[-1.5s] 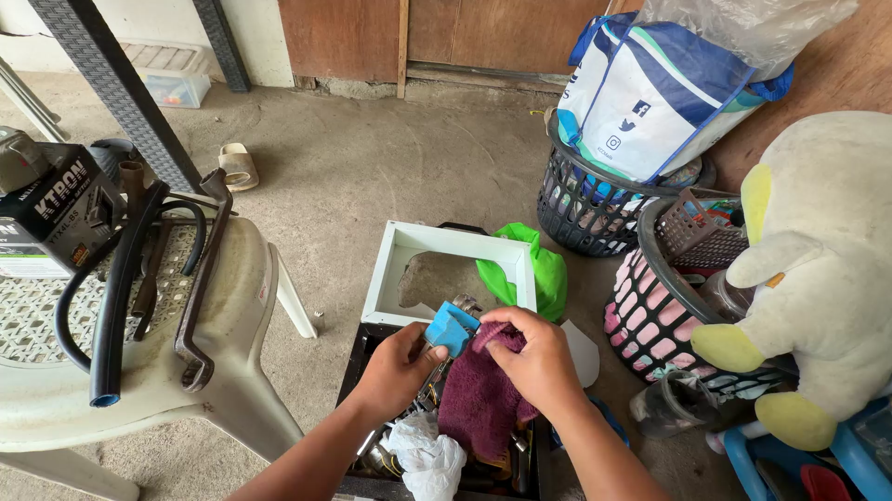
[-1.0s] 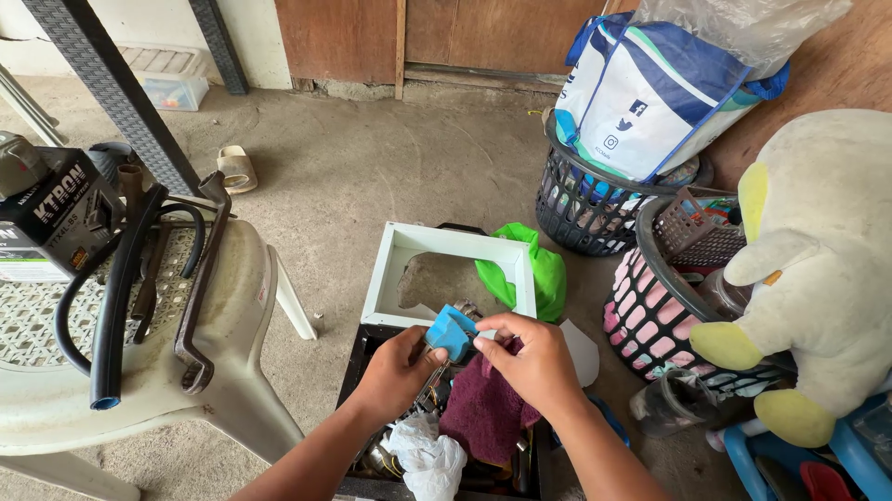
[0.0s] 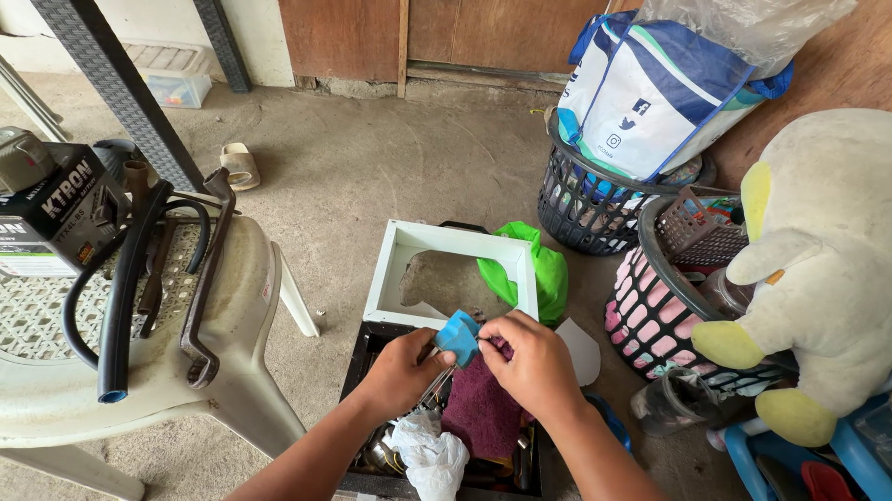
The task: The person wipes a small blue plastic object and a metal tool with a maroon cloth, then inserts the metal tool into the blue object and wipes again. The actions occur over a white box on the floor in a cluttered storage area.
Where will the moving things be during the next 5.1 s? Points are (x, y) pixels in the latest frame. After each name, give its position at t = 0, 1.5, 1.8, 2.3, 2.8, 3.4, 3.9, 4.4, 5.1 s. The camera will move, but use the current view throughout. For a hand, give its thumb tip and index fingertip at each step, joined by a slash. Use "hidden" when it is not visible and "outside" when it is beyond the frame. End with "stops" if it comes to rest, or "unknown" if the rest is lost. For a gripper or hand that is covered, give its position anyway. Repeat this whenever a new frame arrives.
maroon cloth: (482, 411) (508, 398) (512, 400) (512, 402) (503, 401) (466, 414) (471, 371) (479, 343) (484, 351)
hex key set in blue holder: (457, 338) (418, 374) (422, 393) (424, 416) (406, 426) stops
thin metal hex keys: (488, 342) (506, 314) (507, 322) (504, 321) (472, 305) (417, 323) (447, 331) (453, 322) (459, 321)
left hand: (456, 357)/(446, 359) (411, 396)/(406, 379) (408, 416)/(408, 373) (405, 435)/(422, 401) (450, 329)/(452, 323) (430, 334)/(439, 327) (441, 341)/(439, 350) (448, 329)/(452, 336) (450, 333)/(453, 340)
right hand: (482, 346)/(487, 338) (539, 318)/(542, 316) (534, 324)/(538, 322) (532, 327)/(533, 326) (515, 326)/(511, 329) (482, 370)/(480, 354) (506, 329)/(498, 325) (523, 311)/(505, 302) (514, 324)/(507, 316)

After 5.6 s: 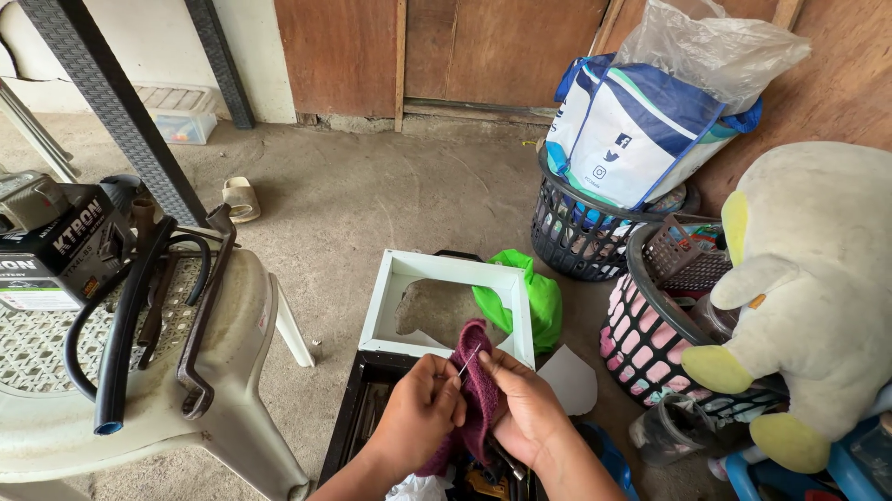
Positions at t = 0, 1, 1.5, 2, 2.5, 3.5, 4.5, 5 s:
maroon cloth: (472, 392) (477, 397) (475, 398) (444, 430) (444, 456) (483, 409) (477, 412) (465, 417)
thin metal hex keys: (466, 363) (477, 357) (467, 372) (471, 347) (421, 342) (437, 354) (467, 373) (458, 367)
left hand: (460, 377)/(459, 383) (452, 377)/(453, 387) (445, 382)/(449, 392) (430, 380)/(432, 384) (431, 348)/(426, 362) (440, 371)/(425, 383) (472, 394)/(462, 420) (467, 388)/(457, 414)
right hand: (486, 354)/(477, 356) (500, 343)/(488, 344) (499, 351)/(490, 345) (458, 380)/(455, 391) (445, 407)/(439, 412) (503, 345)/(501, 357) (503, 350)/(495, 342) (498, 344)/(487, 340)

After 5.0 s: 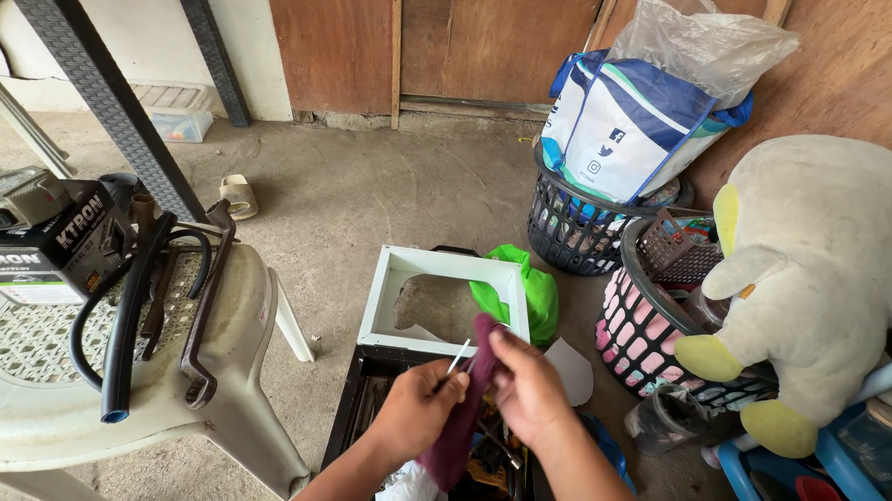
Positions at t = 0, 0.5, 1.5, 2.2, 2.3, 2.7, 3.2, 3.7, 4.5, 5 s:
maroon cloth: (464, 406) (446, 431) (451, 416) (465, 401) (464, 404) (464, 406) (472, 415) (460, 425) (443, 397) (456, 392)
thin metal hex keys: (457, 358) (428, 349) (429, 421) (430, 415) (423, 410) (424, 401) (413, 404) (440, 420) (436, 391) (455, 431)
left hand: (465, 379)/(456, 403) (437, 354)/(434, 345) (447, 403)/(440, 400) (433, 357)/(433, 361) (425, 355)/(425, 356) (425, 351)/(425, 355) (419, 347)/(415, 354) (443, 364)/(445, 374) (408, 338)/(416, 351) (451, 380)/(453, 392)
right hand: (497, 335)/(485, 331) (453, 379)/(447, 380) (462, 367)/(452, 365) (501, 345)/(498, 347) (499, 348)/(496, 352) (502, 349)/(496, 353) (505, 346)/(501, 353) (451, 389)/(456, 369) (478, 355)/(474, 354) (460, 354)/(457, 358)

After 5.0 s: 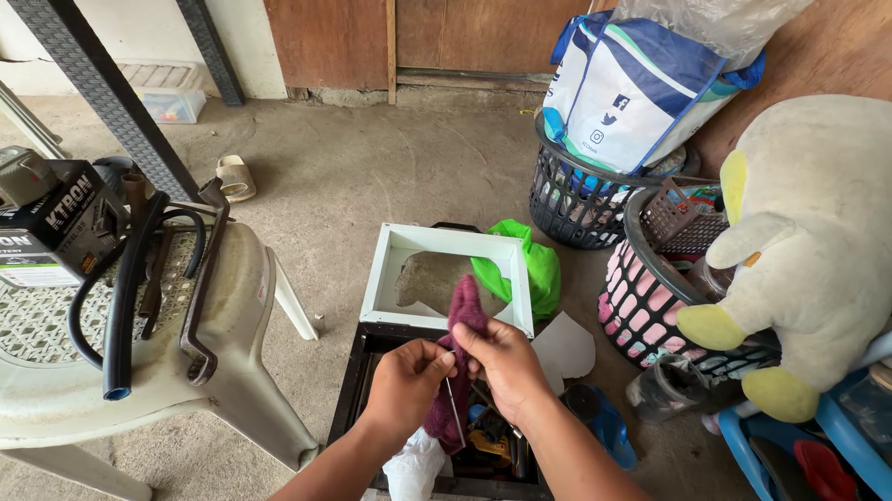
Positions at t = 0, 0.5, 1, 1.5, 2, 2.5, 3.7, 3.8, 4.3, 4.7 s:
maroon cloth: (454, 369) (468, 372) (437, 388) (437, 403) (448, 400) (447, 380) (456, 379) (457, 379) (463, 383) (450, 394)
thin metal hex keys: (454, 406) (441, 366) (437, 346) (417, 364) (425, 340) (412, 376) (436, 361) (436, 361) (435, 364) (437, 347)
left hand: (450, 357)/(452, 368) (433, 348)/(439, 354) (424, 332)/(425, 340) (405, 313)/(408, 319) (410, 328)/(408, 322) (414, 328)/(408, 334) (435, 360)/(427, 360) (435, 363)/(427, 364) (435, 371)/(427, 372) (433, 336)/(429, 333)
right hand: (458, 331)/(455, 335) (498, 321)/(488, 331) (459, 345)/(453, 352) (445, 371)/(440, 381) (459, 367)/(462, 374) (482, 328)/(475, 342) (476, 328)/(466, 333) (480, 328)/(471, 335) (488, 323)/(481, 333) (464, 337)/(454, 340)

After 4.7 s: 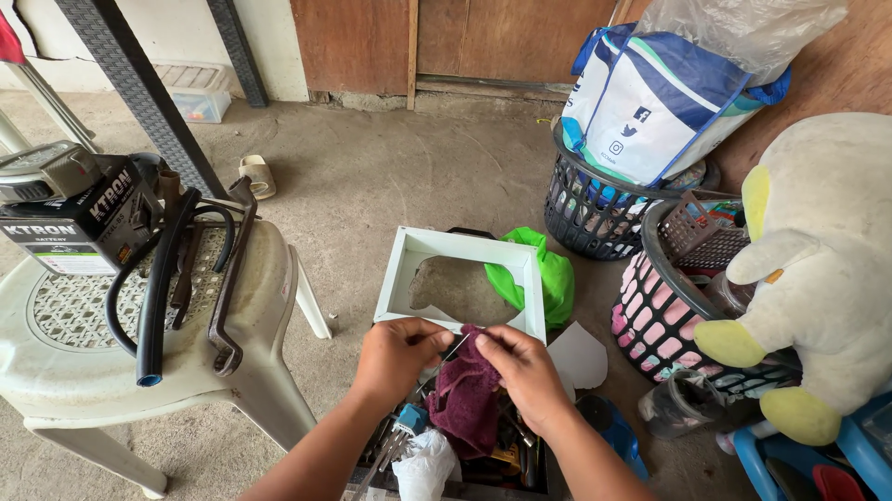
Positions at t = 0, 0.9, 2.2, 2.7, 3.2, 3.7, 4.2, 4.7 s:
maroon cloth: (466, 397) (448, 403) (393, 369) (390, 377) (389, 378) (391, 379) (396, 380) (406, 388)
thin metal hex keys: (453, 349) (454, 354) (44, 283) (96, 278) hidden hidden hidden hidden
left hand: (449, 338)/(445, 336) (449, 333)/(448, 339) (3, 276)/(13, 284) (72, 272)/(63, 283) (72, 285)/(79, 281) (128, 269)/(130, 268) (90, 263)/(98, 270) (151, 235)/(151, 234)
right hand: (480, 341)/(470, 343) (452, 367)/(451, 375) (402, 331)/(390, 333) (399, 333)/(387, 342) (400, 334)/(386, 340) (402, 336)/(390, 346) (408, 335)/(399, 346) (415, 336)/(407, 345)

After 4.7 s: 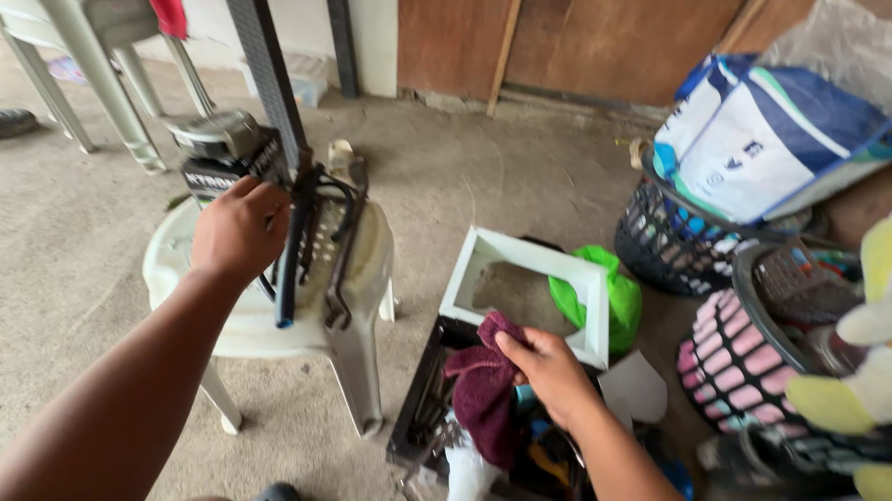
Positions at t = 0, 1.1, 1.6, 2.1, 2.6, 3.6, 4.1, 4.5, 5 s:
maroon cloth: (485, 390) (583, 416) (598, 426) (603, 461) (601, 447) (599, 440) (596, 437) (601, 464) (605, 442)
hex key set in blue holder: hidden (457, 416) (528, 361) (588, 376) (594, 390) (579, 381) (610, 377) (577, 397) (527, 388)
left hand: (282, 207)/(281, 206) (437, 449)/(426, 444) (499, 373)/(485, 373) (544, 398)/(538, 366) (545, 395)/(549, 364) (536, 398)/(529, 373) (570, 402)/(564, 368) (582, 430)/(564, 380) (534, 421)/(516, 368)
right hand: (500, 340)/(489, 347) (620, 398)/(623, 400) (654, 372)/(649, 401) (626, 388)/(613, 383) (632, 375)/(617, 378) (647, 370)/(636, 383) (635, 360)/(632, 376) (593, 367)/(600, 384) (671, 358)/(678, 381)

